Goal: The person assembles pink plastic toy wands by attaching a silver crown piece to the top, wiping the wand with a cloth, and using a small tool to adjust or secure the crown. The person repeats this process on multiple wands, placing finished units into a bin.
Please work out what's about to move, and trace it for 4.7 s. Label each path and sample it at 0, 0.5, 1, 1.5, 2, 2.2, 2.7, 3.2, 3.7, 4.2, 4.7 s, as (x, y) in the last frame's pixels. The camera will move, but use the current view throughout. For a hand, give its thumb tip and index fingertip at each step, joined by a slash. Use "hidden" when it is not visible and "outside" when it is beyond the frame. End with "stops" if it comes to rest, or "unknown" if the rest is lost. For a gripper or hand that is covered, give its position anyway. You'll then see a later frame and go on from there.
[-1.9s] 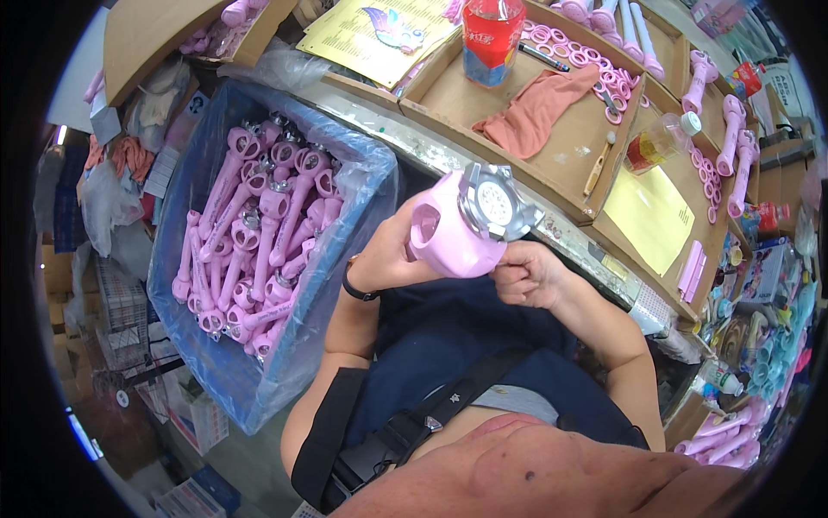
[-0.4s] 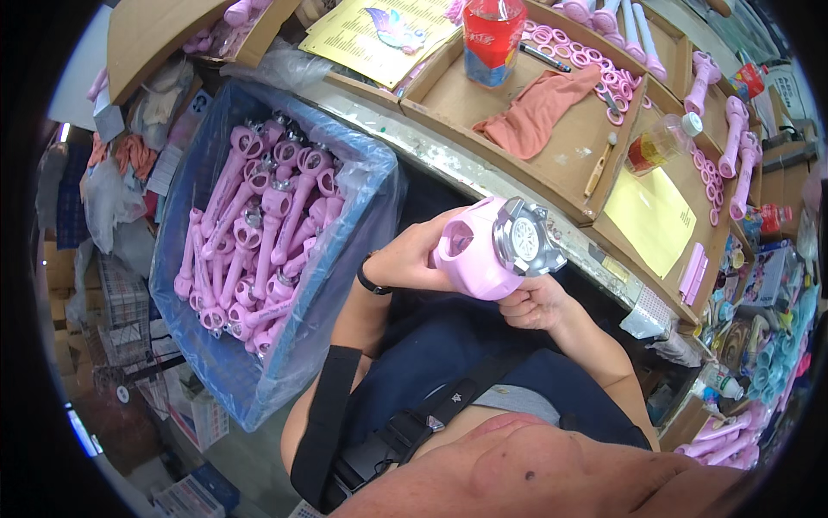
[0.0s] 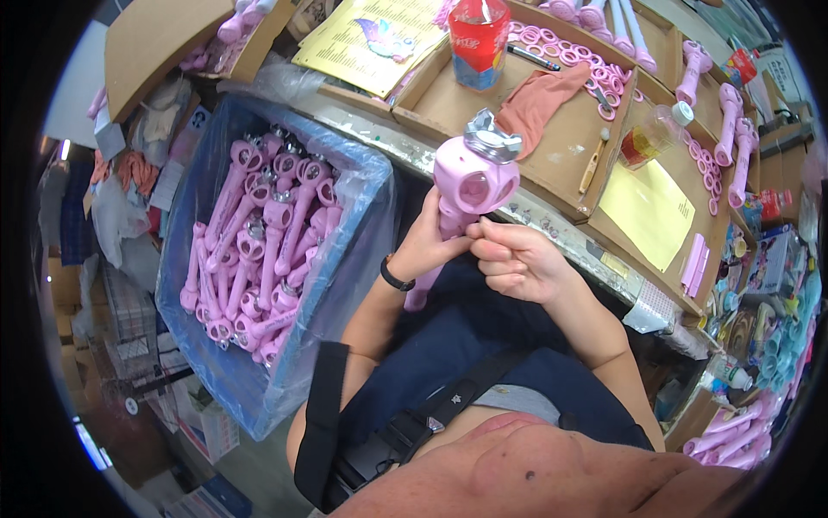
pink toy wand with silver crown: (453, 220) (436, 227) (430, 225) (444, 209) (425, 219) (429, 223) (432, 222) (432, 218) (438, 213) (452, 201) (450, 197)
small white-handled tool: (474, 233) (470, 243) (471, 230) (491, 219) (486, 215) (478, 212) (473, 212) (481, 205) (483, 216) (491, 225) (496, 241)
left hand: (476, 240)/(454, 180) (454, 241)/(452, 194) (434, 218)/(436, 179) (460, 231)/(433, 178) (416, 183)/(441, 181) (414, 180)/(444, 185) (422, 187)/(442, 183) (460, 208)/(415, 156) (467, 213)/(414, 158) (481, 235)/(416, 164) (475, 230)/(409, 160)
right hand: (490, 222)/(477, 234) (468, 234)/(453, 241) (479, 232)/(455, 242) (490, 224)/(491, 223) (488, 225)/(493, 218) (482, 223)/(487, 210) (480, 220)/(484, 211) (484, 212)/(488, 206) (486, 221)/(488, 217) (490, 215)/(489, 229) (490, 220)/(488, 228)

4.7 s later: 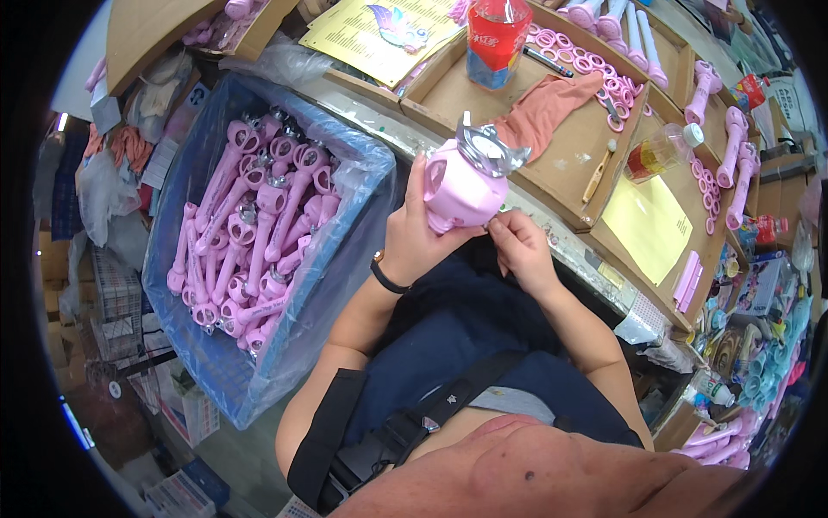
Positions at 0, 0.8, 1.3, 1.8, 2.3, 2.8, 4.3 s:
pink toy wand with silver crown: (455, 197) (451, 166) (439, 183) (459, 196) (462, 177) (459, 185) (408, 199)
small white-handled tool: (497, 243) (503, 267) (504, 280) (524, 260) (519, 256) (517, 261) (553, 159)
left hand: (478, 232)/(417, 155) (461, 179)/(468, 158) (401, 162)/(440, 123) (404, 137)/(397, 105) (421, 133)/(390, 114) (422, 143)/(393, 118) (351, 167)/(434, 132)
right hand: (493, 223)/(491, 230) (456, 276)/(492, 262) (462, 291)/(495, 275) (500, 294)/(515, 270) (494, 268)/(518, 248) (486, 278)/(511, 255) (545, 154)/(552, 155)

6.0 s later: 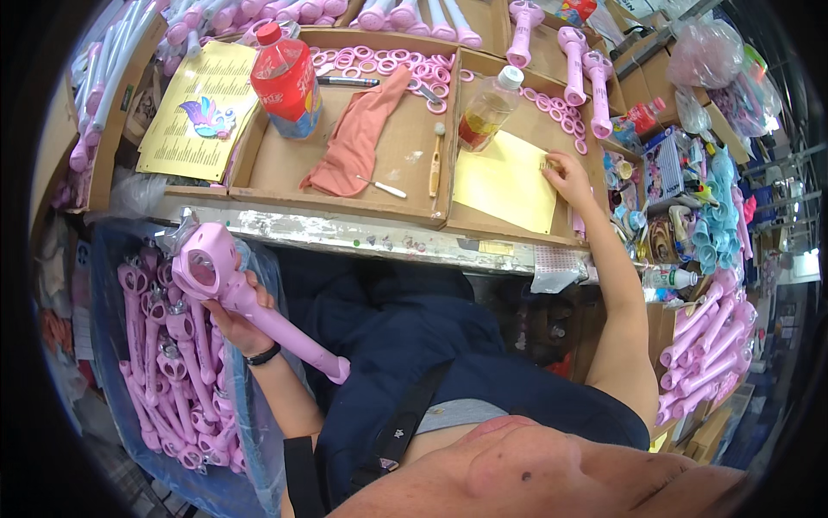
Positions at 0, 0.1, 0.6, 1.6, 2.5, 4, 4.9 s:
pink toy wand with silver crown: (256, 308) (249, 308) (267, 260) (292, 279) (290, 281) (262, 236) (284, 197)
left hand: (201, 306)/(235, 255) (192, 313)/(219, 255) (196, 334)/(197, 269) (273, 300)/(259, 267) (274, 305)/(258, 269) (226, 260)/(220, 217) (291, 234)/(329, 212)
right hand: (550, 165)/(548, 157) (573, 153)/(558, 165) (628, 157)/(618, 151) (376, 230)/(381, 222) (371, 228)/(378, 222) (373, 298)/(358, 254) (355, 321)/(348, 282)

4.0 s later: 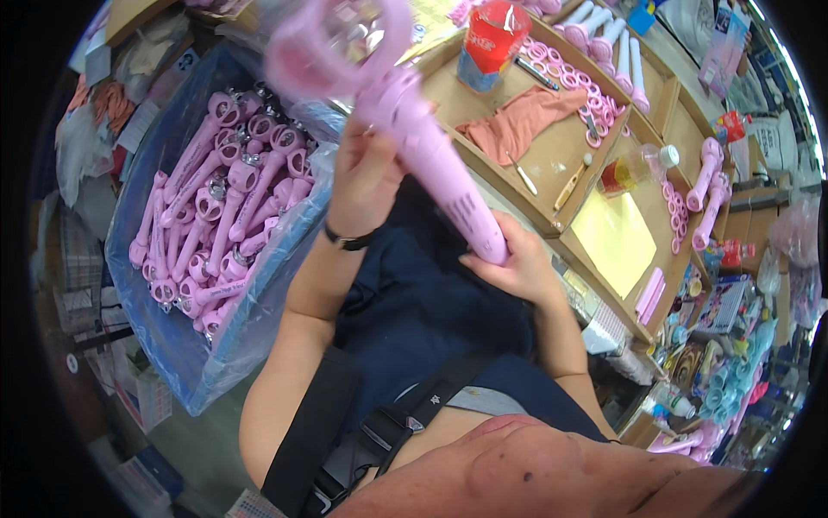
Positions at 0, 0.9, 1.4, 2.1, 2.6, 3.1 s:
pink toy wand with silver crown: (420, 142) (451, 126) (442, 140) (449, 167) (402, 145) (426, 153)
left hand: (386, 138)/(397, 101) (443, 158)/(479, 164) (441, 167)/(479, 166) (412, 140)/(471, 146) (362, 111)/(406, 101) (442, 162)/(436, 126)
right hand: (469, 257)/(481, 213) (438, 267)/(452, 231) (438, 269)/(453, 233) (442, 299)/(432, 269) (446, 287)/(468, 237) (436, 281)/(457, 241)

